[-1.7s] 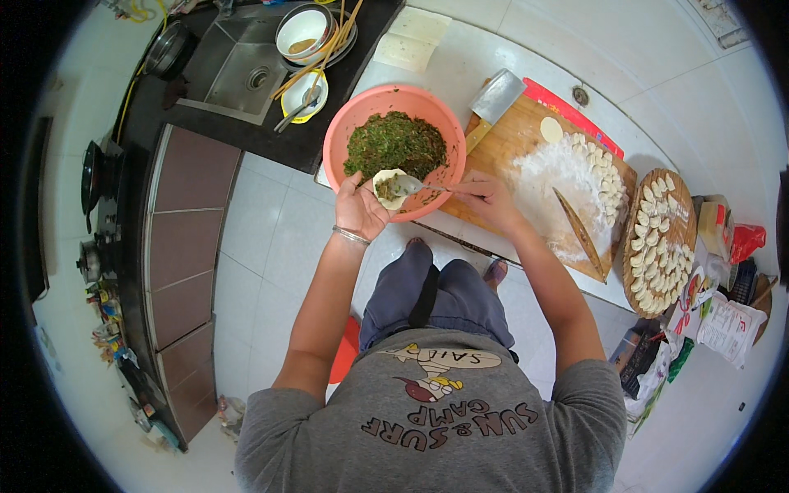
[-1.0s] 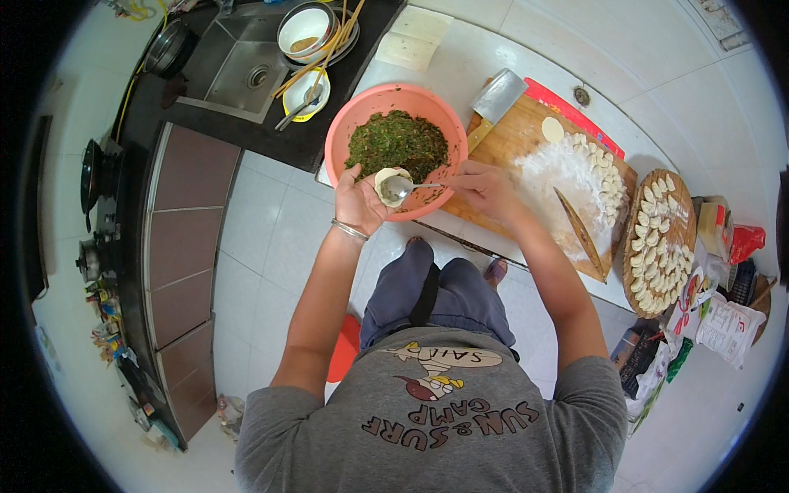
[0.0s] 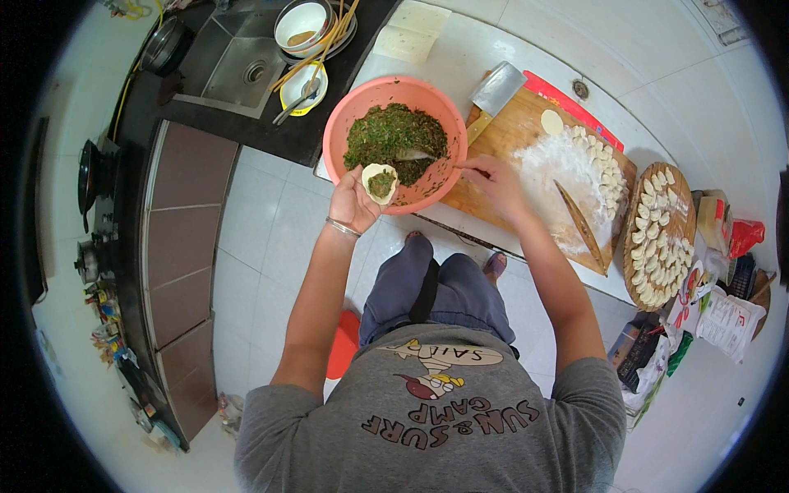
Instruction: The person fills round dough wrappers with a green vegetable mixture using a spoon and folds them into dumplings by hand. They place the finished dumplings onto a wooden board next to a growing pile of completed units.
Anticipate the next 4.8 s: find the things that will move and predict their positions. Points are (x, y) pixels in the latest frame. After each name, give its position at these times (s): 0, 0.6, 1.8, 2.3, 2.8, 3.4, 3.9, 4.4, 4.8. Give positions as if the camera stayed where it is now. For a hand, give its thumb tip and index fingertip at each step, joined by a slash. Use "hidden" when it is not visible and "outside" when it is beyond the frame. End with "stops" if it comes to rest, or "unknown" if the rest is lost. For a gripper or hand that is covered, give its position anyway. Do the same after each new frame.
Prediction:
dough wrapper dumpling: (380, 184) (492, 194) (655, 308) (657, 310) (662, 306) (657, 301) stops
left hand: (359, 166)/(382, 160) (473, 169)/(506, 175) (659, 292)/(658, 304) (662, 293)/(660, 306) (670, 286)/(668, 301) (667, 283)/(665, 298) stops
right hand: (466, 176)/(459, 167) (528, 213)/(533, 200) (657, 320)/(664, 318) (661, 318)/(669, 314) (659, 323)/(665, 318) (657, 312)/(662, 310) (659, 313)/(665, 311) (659, 312)/(664, 309) (657, 310)/(661, 306)

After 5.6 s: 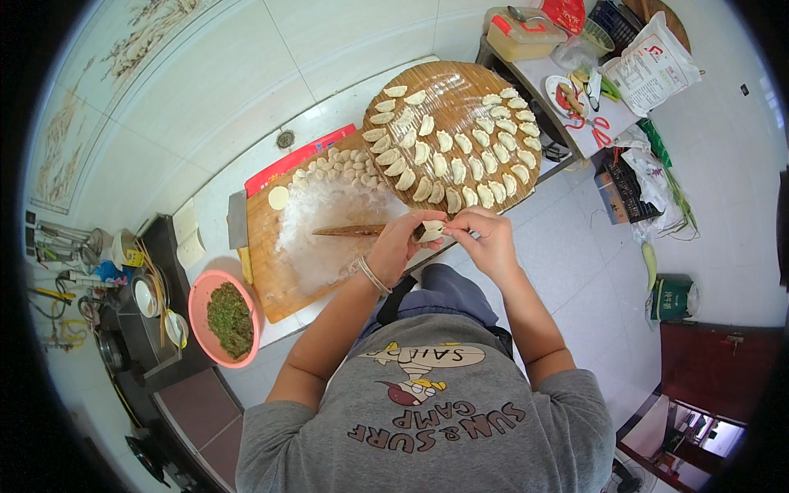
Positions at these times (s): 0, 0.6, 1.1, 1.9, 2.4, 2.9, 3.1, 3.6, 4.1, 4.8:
left hand: (417, 212)/(442, 217) (419, 216)/(444, 218) (421, 217)/(445, 220) (409, 204)/(446, 202) (428, 214)/(445, 207) (431, 217)/(449, 210) (432, 220)/(450, 215) (424, 214)/(456, 215) stops

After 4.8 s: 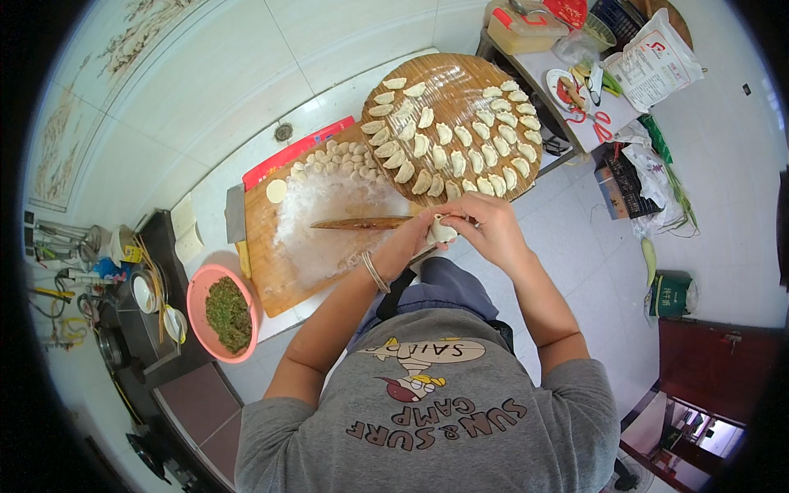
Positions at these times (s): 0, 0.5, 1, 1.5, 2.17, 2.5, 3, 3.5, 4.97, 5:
dough wrapper dumpling: (443, 229) (441, 231) (441, 231) (438, 220) (420, 190) (419, 191) (434, 197) (430, 201) (446, 214) (446, 213)
left hand: (426, 209)/(455, 211) (424, 209)/(453, 214) (417, 195)/(457, 211) (410, 189)/(451, 197) (379, 176)/(429, 169) (378, 178)/(427, 168) (389, 183)/(440, 174) (387, 180)/(440, 178) (416, 185)/(460, 193) (416, 185)/(460, 193)
right hand: (450, 221)/(448, 214) (444, 224)/(442, 214) (450, 229)/(436, 208) (447, 213)/(438, 192) (438, 212)/(446, 213) (450, 214)/(449, 209) (454, 209)/(459, 204) (463, 217)/(456, 208) (472, 216)/(467, 208) (471, 216)/(466, 208)

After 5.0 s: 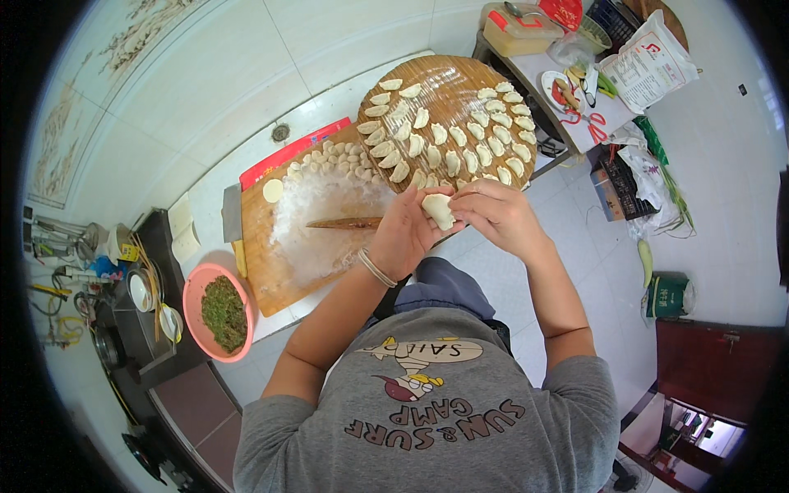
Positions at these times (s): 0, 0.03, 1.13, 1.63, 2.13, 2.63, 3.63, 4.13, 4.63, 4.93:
left hand: (409, 181)/(453, 190) (410, 182)/(453, 189) (422, 178)/(459, 192) (443, 189)/(461, 205) (431, 177)/(467, 211) (434, 169)/(464, 194) (371, 184)/(381, 188) (287, 207)/(282, 216) (284, 198)/(274, 203) (288, 193)/(278, 197)
right hand: (465, 212)/(459, 204) (464, 212)/(458, 203) (468, 201)/(460, 194) (458, 207)/(457, 202) (466, 207)/(462, 202) (461, 188)/(457, 175) (446, 114)/(450, 105) (386, 151)/(382, 140) (352, 202)/(349, 194) (326, 224)/(324, 215)

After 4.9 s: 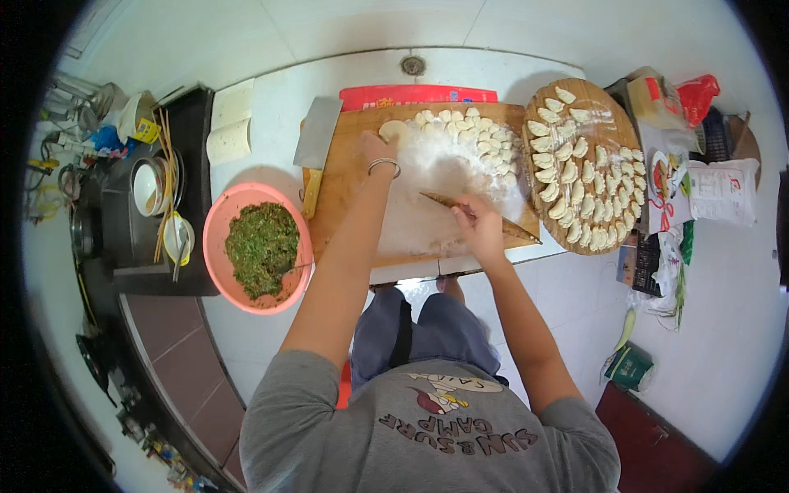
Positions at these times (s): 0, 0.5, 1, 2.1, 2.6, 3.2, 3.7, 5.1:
metal spoon: (300, 266) (300, 266) hidden (292, 258) (273, 290) (287, 274) (264, 276) (280, 279)
round dough wrapper: (392, 132) (395, 134) (461, 228) (263, 340) (249, 338) (242, 337) (233, 323) (231, 310)
left hand: (386, 136)/(372, 135) (395, 138)/(388, 139) (426, 213)/(422, 201) (264, 321)/(274, 309) (254, 323)/(264, 311) (246, 322)/(255, 309) (231, 297)/(249, 278) (233, 280)/(257, 266)
right hand: (458, 210)/(459, 198) (465, 224)/(468, 216) (449, 204)/(449, 202) (287, 251)/(295, 255) (291, 291)/(273, 284) (288, 267)/(288, 273) (281, 266)/(272, 269) (300, 262)/(292, 265)

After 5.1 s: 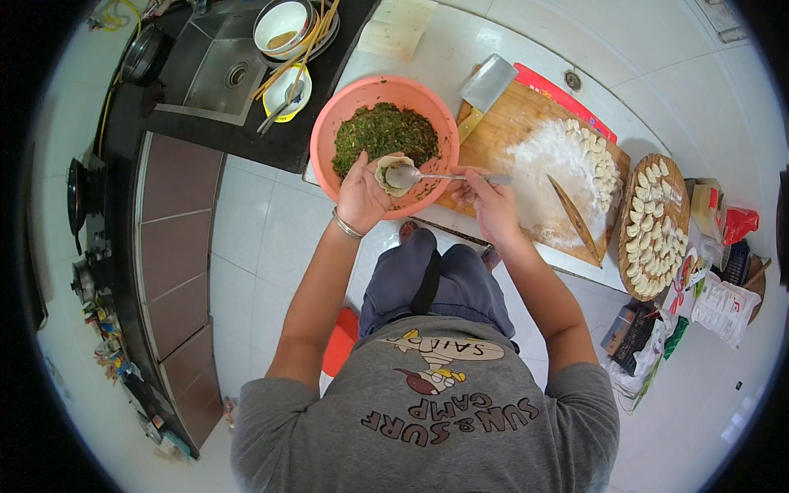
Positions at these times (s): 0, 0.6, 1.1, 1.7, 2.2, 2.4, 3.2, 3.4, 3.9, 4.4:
metal spoon: (441, 176) (424, 185) (408, 188) (414, 173) (405, 172) (399, 191) hidden hidden hidden hidden
round dough wrapper: (394, 174) (389, 177) (331, 183) (338, 190) (372, 175) (373, 171) (389, 175) (443, 181) (630, 259) (662, 291)
left hand: (364, 153)/(402, 153) (357, 154)/(394, 155) (302, 172)/(332, 162) (308, 179)/(339, 171) (336, 154)/(377, 149) (337, 150)/(380, 149) (353, 154)/(392, 151) (411, 154)/(452, 157) (624, 226)/(636, 244) (669, 268)/(665, 280)
right hand: (473, 172)/(455, 171) (450, 204)/(435, 190) (410, 192)/(404, 186) (427, 162)/(417, 166) (434, 190)/(419, 177) (432, 217)/(412, 205) (431, 213)/(415, 202) (481, 217)/(478, 202) (626, 285)/(633, 281) (667, 297)/(673, 297)

